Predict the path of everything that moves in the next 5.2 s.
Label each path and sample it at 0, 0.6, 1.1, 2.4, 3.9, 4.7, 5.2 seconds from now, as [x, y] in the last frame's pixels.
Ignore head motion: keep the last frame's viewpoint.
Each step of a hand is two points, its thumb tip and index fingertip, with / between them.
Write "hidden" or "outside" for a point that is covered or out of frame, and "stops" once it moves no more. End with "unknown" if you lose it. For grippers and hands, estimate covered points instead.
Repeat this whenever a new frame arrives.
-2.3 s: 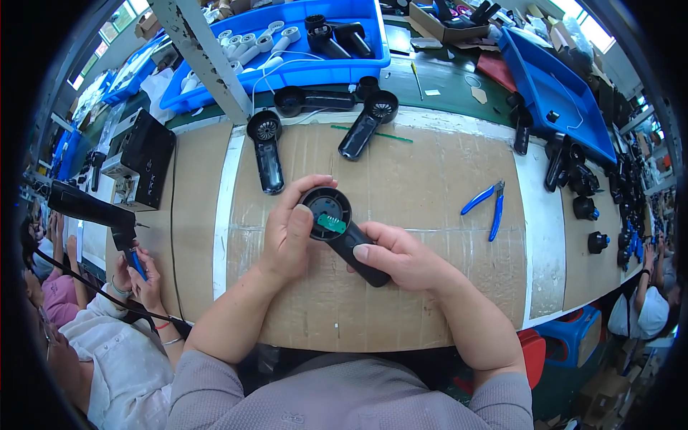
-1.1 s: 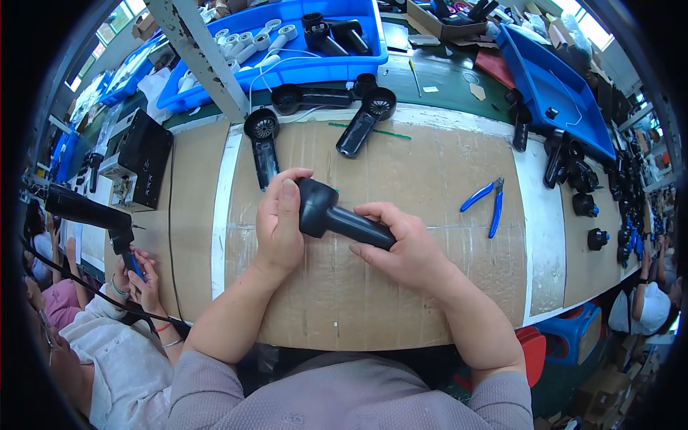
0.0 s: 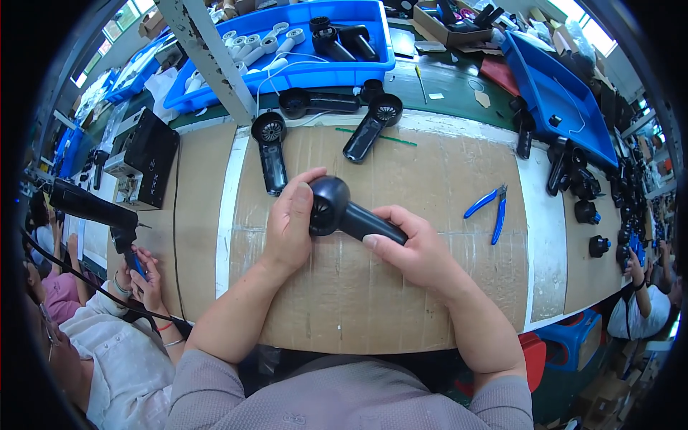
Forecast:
black handheld fan with green circuit board: [349, 217] [352, 249] stops
left hand: [305, 182]/[327, 174] [327, 229]/[338, 201] [323, 224]/[339, 195] [323, 220]/[341, 194] stops
right hand: [370, 238]/[368, 220] [357, 257]/[347, 259] [359, 250]/[350, 254] [362, 254]/[350, 252] [369, 255]/[352, 251] [356, 250]/[349, 252] [356, 249]/[351, 252]

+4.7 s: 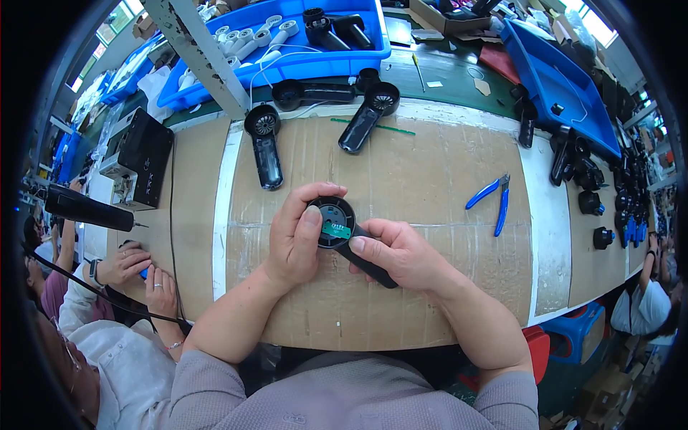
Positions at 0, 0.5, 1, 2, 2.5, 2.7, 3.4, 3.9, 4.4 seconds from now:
black handheld fan with green circuit board: [348, 240] [349, 239] [351, 238] [344, 239] [343, 256] [347, 262] [336, 241] [371, 251] [357, 213]
left hand: [315, 212]/[336, 187] [317, 210]/[337, 187] [315, 205]/[338, 183] [291, 215]/[332, 194] [295, 222]/[342, 213] [308, 227]/[350, 224] [305, 220]/[346, 215] [330, 212]/[355, 195] [347, 221]/[333, 166]
right hand: [353, 244]/[347, 246] [354, 244]/[349, 246] [364, 244]/[351, 243] [354, 253]/[357, 226] [357, 261]/[349, 247] [359, 271]/[346, 264] [330, 254]/[337, 200] [365, 216]/[349, 211] [377, 215]/[359, 209]

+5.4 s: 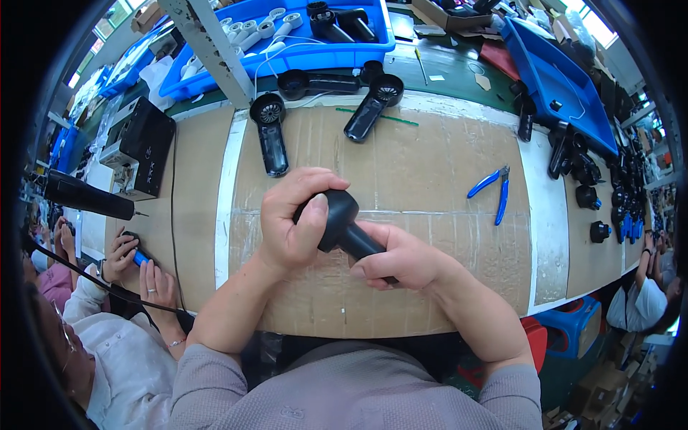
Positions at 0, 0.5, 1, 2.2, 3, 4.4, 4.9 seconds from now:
left hand: [320, 198]/[341, 189] [331, 192]/[347, 165] [331, 190]/[343, 167] [317, 176]/[336, 162] [330, 184]/[341, 165] [322, 180]/[341, 164] [322, 179]/[341, 164]
right hand: [355, 271]/[339, 248] [377, 247]/[341, 248] [359, 247]/[333, 240] [361, 223]/[329, 235] [349, 235]/[335, 238] [358, 224]/[342, 233] [357, 224]/[343, 233]

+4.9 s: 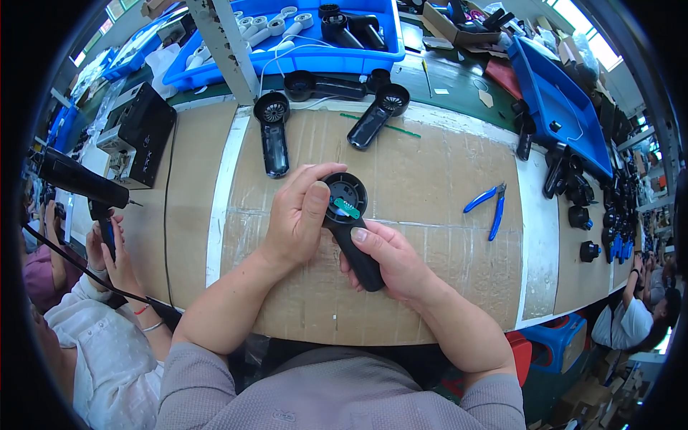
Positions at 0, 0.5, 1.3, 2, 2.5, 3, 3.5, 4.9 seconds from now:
black handheld fan with green circuit board: [349, 229] [349, 229] [356, 221] [341, 222] [344, 210] [363, 190] [362, 189] [334, 262]
left hand: [325, 184]/[344, 169] [323, 181]/[343, 169] [336, 187]/[350, 172] [311, 182]/[336, 171] [311, 169]/[327, 166] [353, 189]/[333, 162] [353, 187]/[330, 161] [337, 235]/[328, 210]
right hand: [355, 231]/[339, 239] [358, 227]/[339, 239] [374, 215]/[342, 229] [354, 259]/[346, 230] [356, 235]/[358, 212] [387, 198]/[395, 185] [383, 196]/[393, 184] [355, 256]/[355, 242]

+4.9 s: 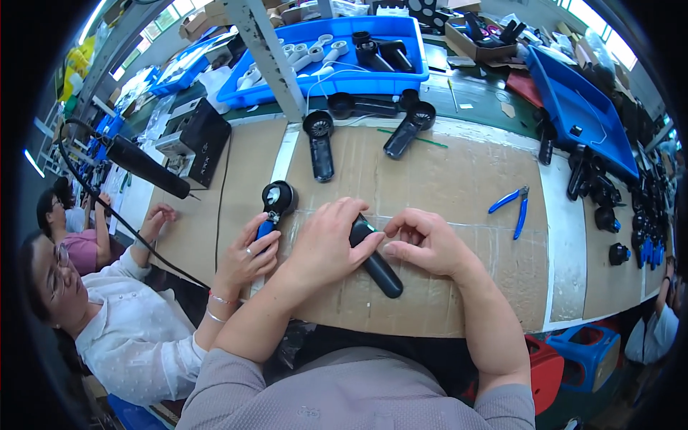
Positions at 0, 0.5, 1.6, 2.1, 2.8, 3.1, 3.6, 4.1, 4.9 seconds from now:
black handheld fan with green circuit board: [371, 254] [290, 162] [183, 206] stops
black fan body half with blue battery: [273, 213] [273, 213] [330, 246] [348, 242] [397, 238] [398, 237] [393, 233] stops
black fan cover shell with grille: [409, 130] [409, 130] [409, 130] [414, 137] [463, 158] [454, 160] [517, 157] [533, 156] [395, 241]
left hand: [374, 231]/[367, 208] [270, 140]/[263, 128] [338, 269]/[375, 278] [328, 251]/[334, 207] [378, 256]/[373, 215] [381, 260]/[377, 210] [372, 269]/[374, 209] [367, 270]/[373, 210] [365, 270]/[376, 214]
right hand: [390, 250]/[390, 238] [393, 238]/[391, 229] [399, 203]/[400, 188] [406, 175]/[403, 163] [467, 178]/[481, 166] [467, 182]/[475, 164] [513, 196]/[521, 175] [521, 201]/[533, 178] [430, 266]/[422, 232]

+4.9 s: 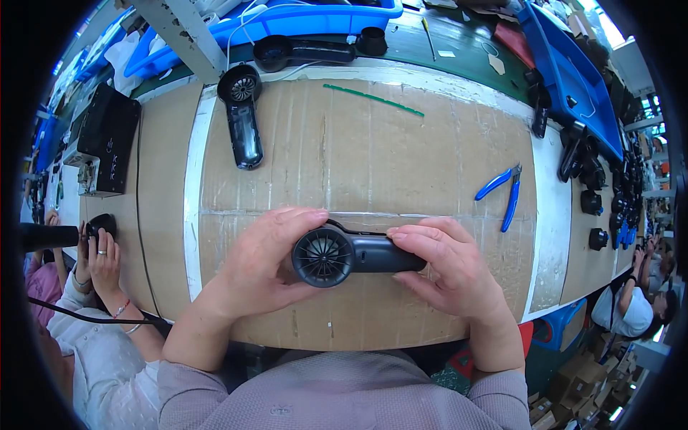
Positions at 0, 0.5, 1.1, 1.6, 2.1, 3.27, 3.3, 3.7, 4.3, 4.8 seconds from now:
black fan body half with blue battery: [358, 245] [358, 247] [358, 249] [358, 248] [357, 249] [348, 251] [348, 250] [348, 249] [351, 264] [349, 264]
black fan cover shell with grille: [357, 256] [357, 251] [359, 253] [358, 251] [358, 253] [353, 255] [353, 256] [352, 270] [357, 285] [354, 282]
left hand: [320, 281]/[327, 214] [322, 273]/[329, 212] [323, 277]/[331, 212] [319, 279]/[327, 212] [320, 280]/[327, 212] [339, 275]/[305, 235] [340, 276]/[305, 236] [337, 294]/[304, 233] [336, 298]/[305, 247] [334, 305]/[304, 245]
right hand: [402, 272]/[392, 237] [402, 271]/[390, 230] [403, 270]/[389, 233] [400, 272]/[385, 240] [399, 271]/[384, 242] [394, 264]/[380, 242] [395, 264]/[380, 242] [392, 267]/[381, 243] [392, 277]/[383, 251] [393, 276]/[384, 258]

